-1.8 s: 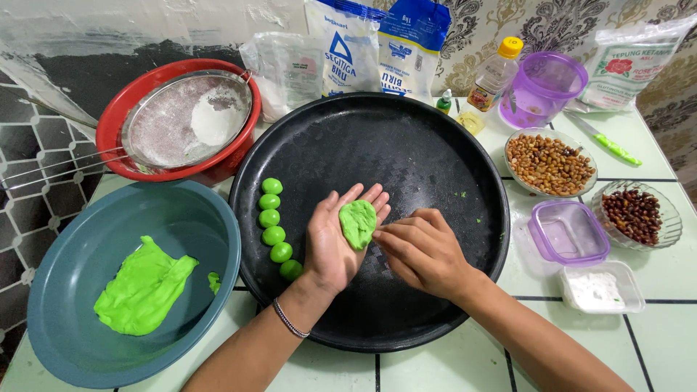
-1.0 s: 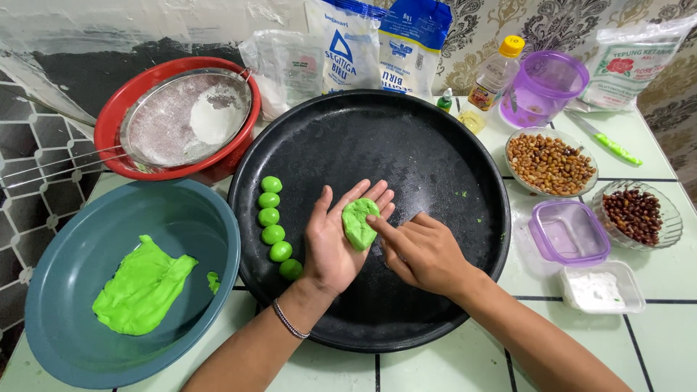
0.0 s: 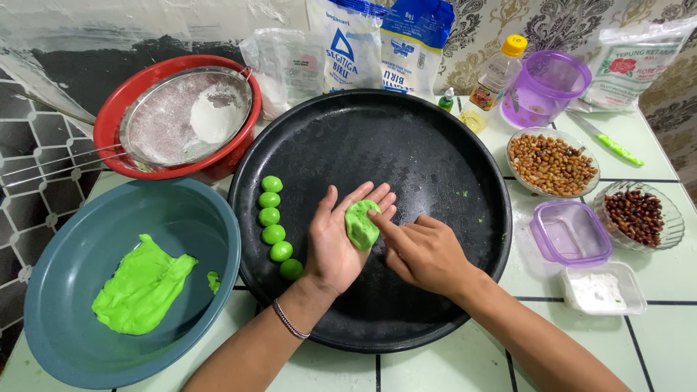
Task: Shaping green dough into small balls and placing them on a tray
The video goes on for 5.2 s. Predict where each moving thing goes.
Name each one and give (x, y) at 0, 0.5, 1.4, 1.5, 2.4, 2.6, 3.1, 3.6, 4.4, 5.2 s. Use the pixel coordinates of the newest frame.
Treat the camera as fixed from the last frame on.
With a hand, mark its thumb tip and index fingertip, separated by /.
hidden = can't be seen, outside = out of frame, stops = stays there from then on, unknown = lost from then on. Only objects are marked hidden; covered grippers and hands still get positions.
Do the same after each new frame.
left hand: (330, 185)/(373, 182) (370, 209)/(380, 187) (333, 172)/(382, 177) (330, 172)/(384, 175) (331, 176)/(388, 180) (331, 175)/(388, 182) (332, 175)/(388, 180) (332, 176)/(386, 183) (315, 177)/(370, 177) (311, 178)/(365, 173)
right hand: (389, 242)/(369, 215) (393, 232)/(380, 214) (369, 244)/(361, 204) (370, 242)/(364, 201) (369, 249)/(362, 211) (370, 249)/(364, 209) (369, 248)/(363, 212) (367, 253)/(361, 215) (367, 264)/(362, 228) (365, 252)/(365, 221)

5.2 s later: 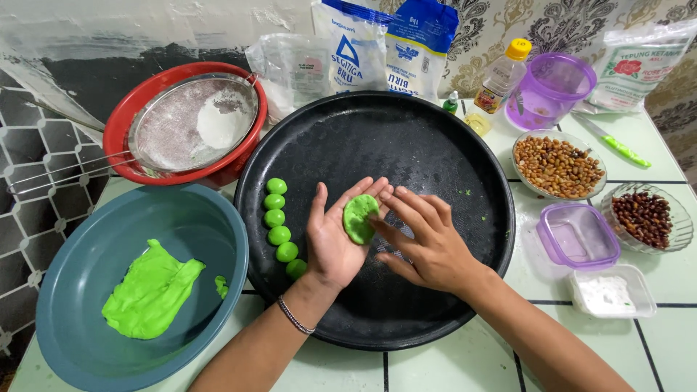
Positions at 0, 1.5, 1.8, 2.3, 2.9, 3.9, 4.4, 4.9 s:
small flattened green dough piece: (360, 218) (370, 221) (371, 222) (370, 222) (375, 226) (369, 221) stops
left hand: (318, 184)/(371, 178) (333, 185)/(380, 182) (334, 183)/(384, 182) (333, 182)/(387, 182) (338, 182)/(393, 186) (327, 184)/(382, 185) stops
right hand: (373, 257)/(373, 226) (377, 243)/(386, 200) (379, 246)/(381, 205) (378, 248)/(375, 207) (377, 259)/(373, 214) (377, 259)/(369, 227) (377, 262)/(368, 222) (376, 266)/(368, 235)

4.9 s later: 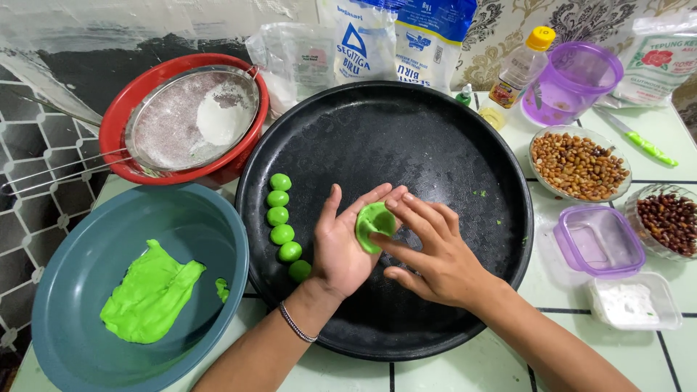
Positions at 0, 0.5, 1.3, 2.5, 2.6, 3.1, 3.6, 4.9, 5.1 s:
left hand: (332, 186)/(389, 186) (327, 188)/(387, 182) (334, 189)/(397, 188) (338, 192)/(394, 194) (338, 191)/(393, 192) (339, 188)/(397, 189) (331, 187)/(391, 183) (337, 182)/(405, 190) (337, 184)/(405, 191)
right hand: (383, 275)/(374, 241) (385, 269)/(379, 226) (383, 268)/(375, 226) (381, 276)/(372, 240) (381, 280)/(372, 239) (379, 282)/(366, 241) (384, 276)/(374, 229) (393, 269)/(383, 225) (393, 272)/(383, 234)

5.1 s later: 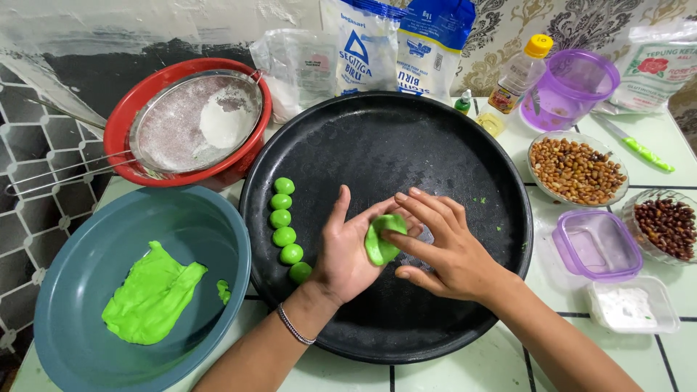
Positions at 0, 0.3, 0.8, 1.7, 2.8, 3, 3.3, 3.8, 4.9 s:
small flattened green dough piece: (384, 238) (381, 233) (373, 227) (376, 231) (380, 233) (380, 232) (381, 234) stops
left hand: (339, 188)/(406, 195) (335, 186)/(399, 192) (327, 186)/(388, 188) (332, 187)/(391, 190) (332, 185)/(391, 187) (334, 186)/(391, 189) (335, 188)/(397, 194) (346, 191)/(407, 200) (343, 189)/(402, 198)

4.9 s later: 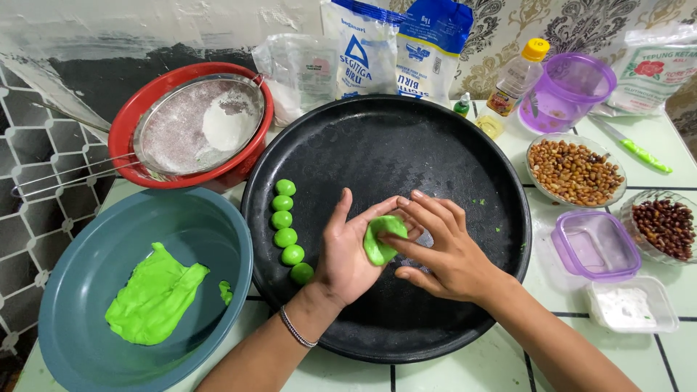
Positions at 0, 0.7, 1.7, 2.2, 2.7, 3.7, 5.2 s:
right hand: (395, 277)/(385, 242) (393, 277)/(382, 241) (392, 281)/(381, 245) (399, 268)/(392, 223) (396, 268)/(388, 226) (390, 286)/(375, 250) (392, 286)/(380, 247)

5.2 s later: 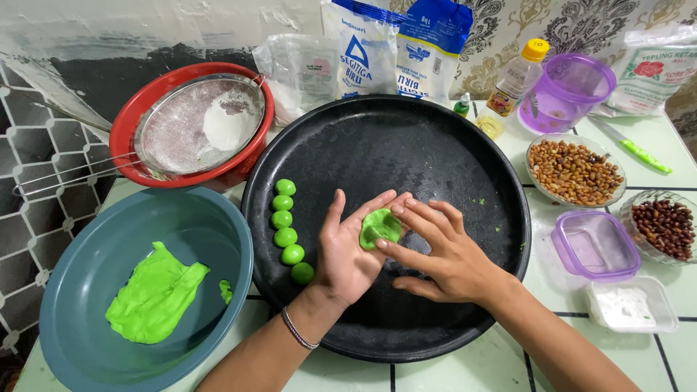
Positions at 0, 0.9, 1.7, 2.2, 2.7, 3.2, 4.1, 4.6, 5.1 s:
left hand: (336, 192)/(394, 194) (348, 194)/(403, 201) (330, 194)/(389, 189) (320, 191)/(383, 184) (321, 192)/(384, 186) (342, 197)/(398, 202) (339, 195)/(400, 200) (322, 193)/(389, 187) (327, 193)/(391, 188)
right hand: (392, 285)/(380, 246) (388, 283)/(374, 247) (392, 283)/(378, 250) (392, 267)/(389, 233) (389, 285)/(382, 253) (389, 286)/(379, 252) (388, 280)/(384, 243) (390, 276)/(382, 249) (390, 263)/(393, 232)

